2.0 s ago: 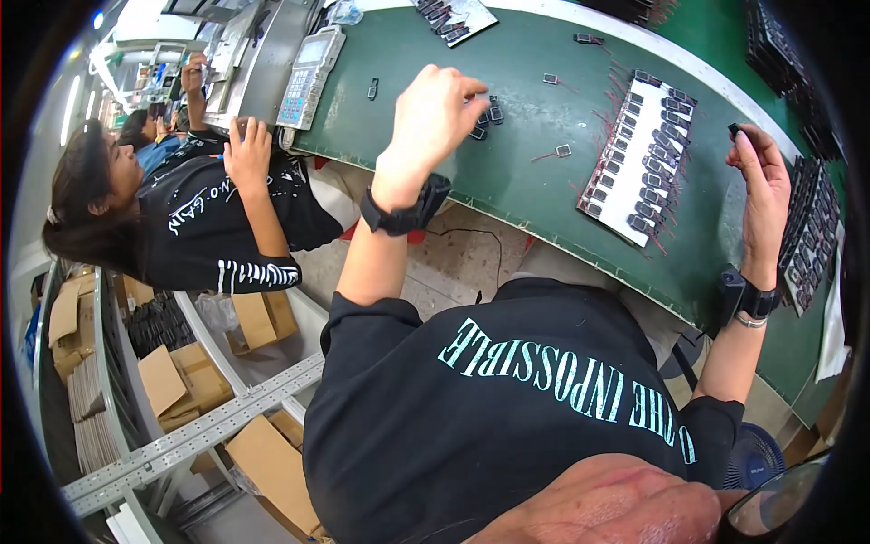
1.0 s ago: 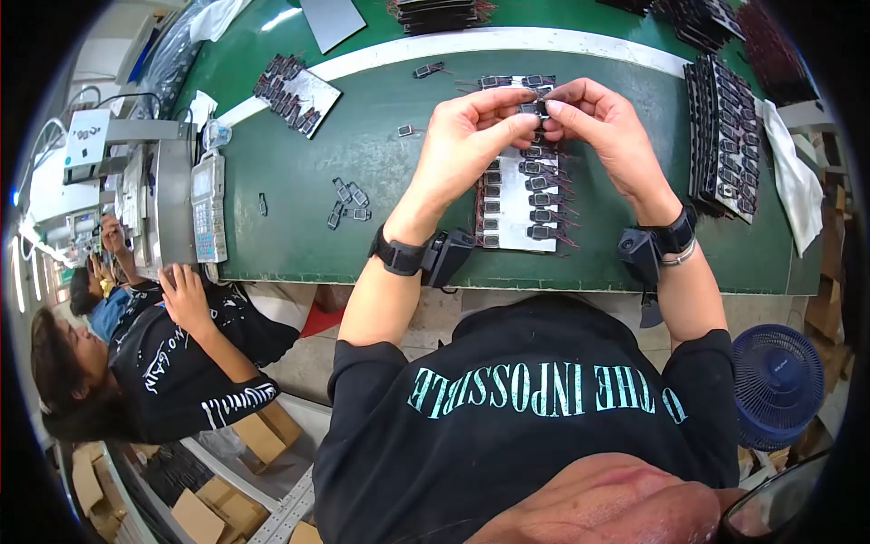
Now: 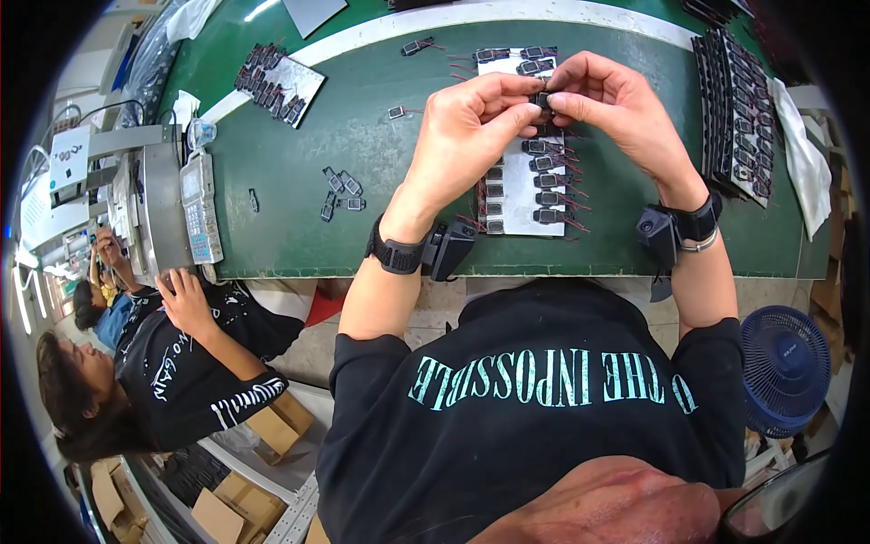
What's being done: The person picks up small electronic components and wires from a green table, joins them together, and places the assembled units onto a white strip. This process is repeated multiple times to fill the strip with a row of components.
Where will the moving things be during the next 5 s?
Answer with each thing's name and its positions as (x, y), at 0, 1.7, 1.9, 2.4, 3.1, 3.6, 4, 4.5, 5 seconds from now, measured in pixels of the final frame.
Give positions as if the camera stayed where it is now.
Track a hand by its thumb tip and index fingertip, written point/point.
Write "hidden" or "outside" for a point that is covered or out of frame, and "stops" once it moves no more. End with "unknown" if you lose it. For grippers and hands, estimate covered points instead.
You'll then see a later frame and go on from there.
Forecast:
small speaker with red wires: (542, 102) (498, 70) (500, 68) (495, 68) (487, 68) stops
black plastic housing: (538, 99) (505, 69) (506, 69) (501, 68) (494, 68) stops
small speaker with red wires: (493, 83) (493, 83) (493, 83) (495, 79) (572, 60) (573, 59) (545, 77) (538, 94) (540, 102)
black plastic housing: hidden hidden hidden hidden (370, 196) (469, 71) (526, 80) (532, 92) (535, 101)
left hand: (531, 110)/(538, 85) (483, 61)/(473, 57) (482, 61)/(472, 56) (334, 107)/(334, 102) (366, 206)/(366, 200) (473, 80)/(469, 59) (520, 92)/(530, 71) (529, 107)/(540, 79) (534, 111)/(538, 91)
right hand: (557, 101)/(550, 90) (560, 90)/(546, 71) (551, 91)/(539, 73) (506, 80)/(497, 70) (572, 73)/(559, 47) (588, 67)/(576, 57) (564, 78)/(557, 66) (557, 93)/(550, 83) (553, 101)/(548, 92)

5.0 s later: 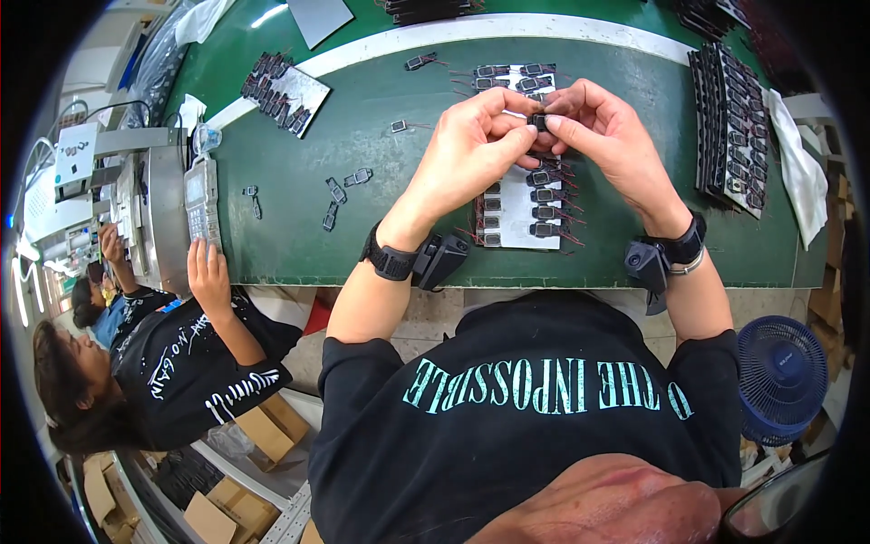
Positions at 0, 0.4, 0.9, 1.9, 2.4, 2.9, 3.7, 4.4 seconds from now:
small speaker with red wires: (538, 121) (540, 124) (537, 115) (491, 97) (491, 104) stops
black plastic housing: (534, 120) (536, 123) (534, 115) (496, 100) (498, 106) stops
small speaker with red wires: (491, 117) (491, 117) (491, 117) (491, 117) (491, 117) (491, 117) (595, 76) (561, 93)
black plastic housing: (357, 177) (357, 177) (357, 177) (357, 177) (357, 177) (357, 177) (357, 177) (392, 147)
left hand: (533, 131)/(537, 109) (529, 130)/(530, 118) (517, 122)/(514, 117) (481, 91)/(472, 87) (461, 103)/(457, 93) (468, 115)/(470, 106) (339, 162)/(333, 149) (392, 153)/(398, 134)
right hand: (551, 121)/(547, 112) (552, 121)/(543, 103) (550, 126)/(539, 104) (519, 101)/(499, 84) (530, 105)/(503, 90) (535, 122)/(517, 116) (602, 78)/(581, 62) (576, 97)/(558, 84)

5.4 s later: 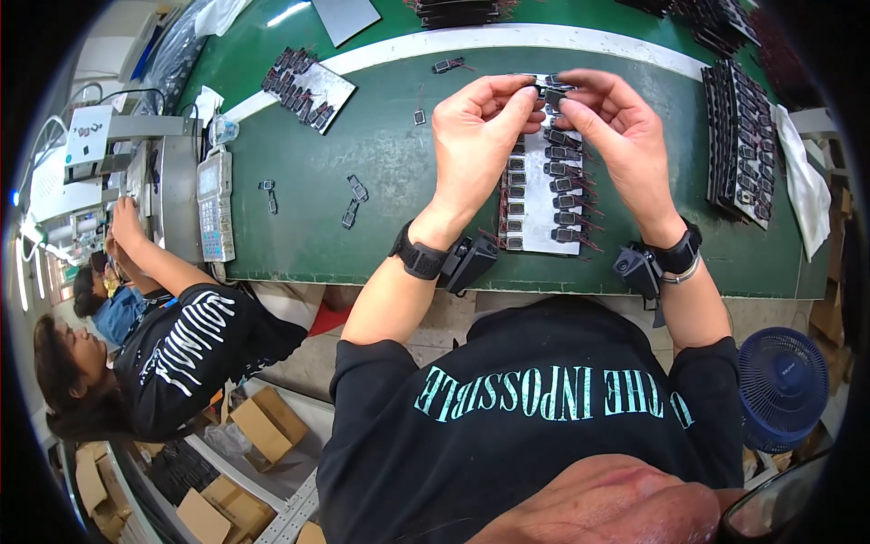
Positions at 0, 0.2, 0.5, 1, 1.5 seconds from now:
black plastic housing: (540, 92) (546, 98) (549, 103) (552, 110) (554, 111)
left hand: (530, 92)/(533, 79) (538, 100)/(545, 86) (539, 105)/(548, 94) (542, 112)/(552, 105) (546, 118)/(549, 107)
right hand: (573, 103)/(563, 82) (569, 109)/(560, 91) (572, 111)/(562, 99) (573, 114)/(566, 101) (568, 123)/(563, 100)

